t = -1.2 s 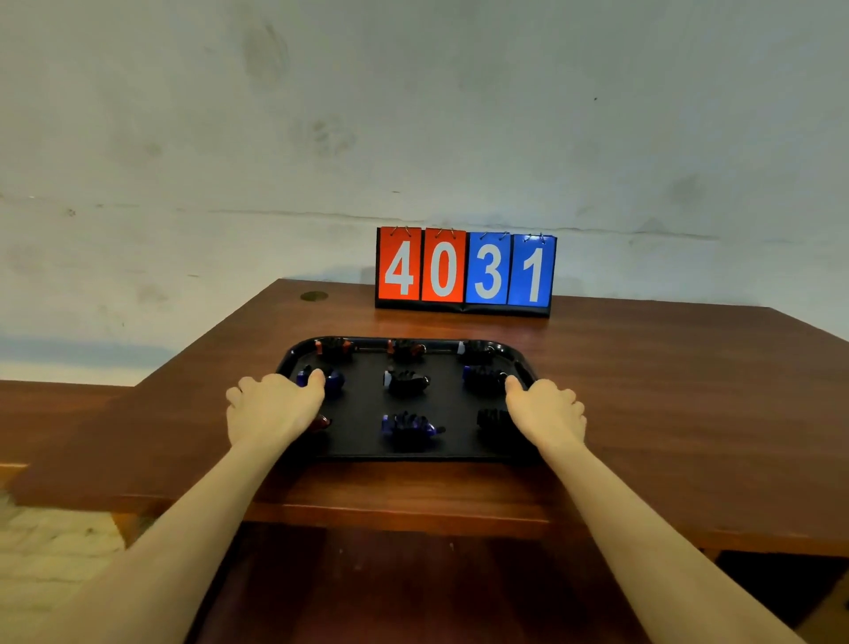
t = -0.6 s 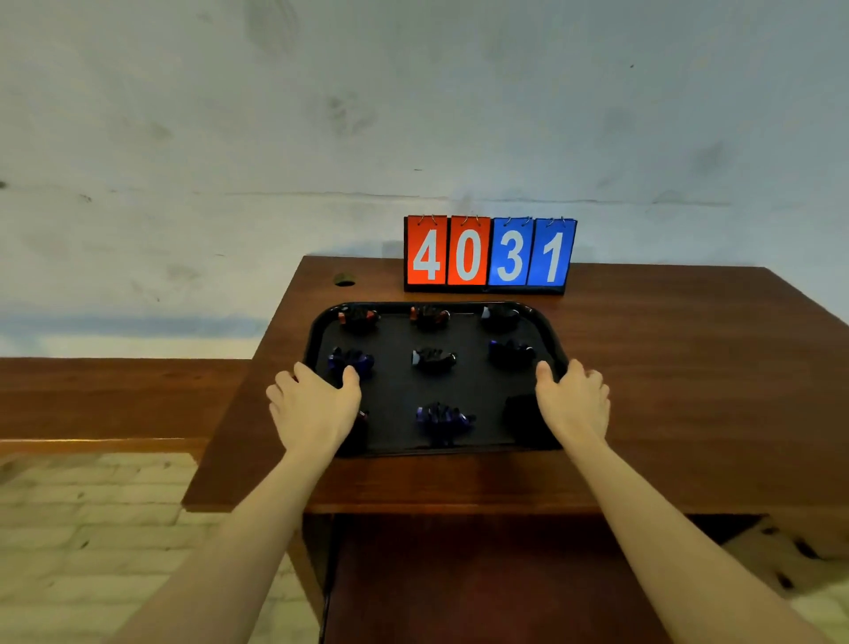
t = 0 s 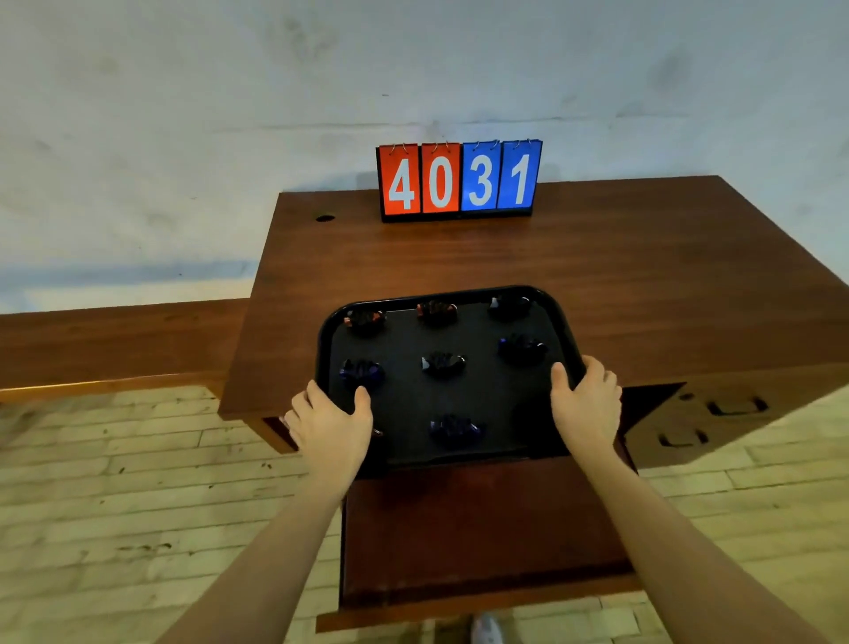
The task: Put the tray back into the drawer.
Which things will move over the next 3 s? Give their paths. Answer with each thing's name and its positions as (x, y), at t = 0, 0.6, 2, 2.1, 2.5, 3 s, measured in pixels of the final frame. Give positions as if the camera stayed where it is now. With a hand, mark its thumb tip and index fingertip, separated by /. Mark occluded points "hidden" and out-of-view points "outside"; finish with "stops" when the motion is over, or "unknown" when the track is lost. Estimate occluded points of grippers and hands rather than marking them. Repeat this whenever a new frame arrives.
black tray with small dark toys: (450, 377) (502, 490) (492, 491) (492, 486) (480, 434) hidden
wide wooden sliding drawer: (480, 511) (480, 511) (492, 491) (491, 487) (483, 448) (475, 428)
left hand: (360, 386)/(310, 382) (413, 505)/(365, 491) (492, 600)/(474, 561) (488, 595)/(472, 564) (465, 504)/(443, 519) (442, 430)/(435, 433)
right hand: (557, 363)/(586, 356) (610, 481)/(633, 470) (519, 600)/(533, 573) (519, 593)/(534, 571) (503, 497)/(521, 508) (491, 432)/(496, 420)

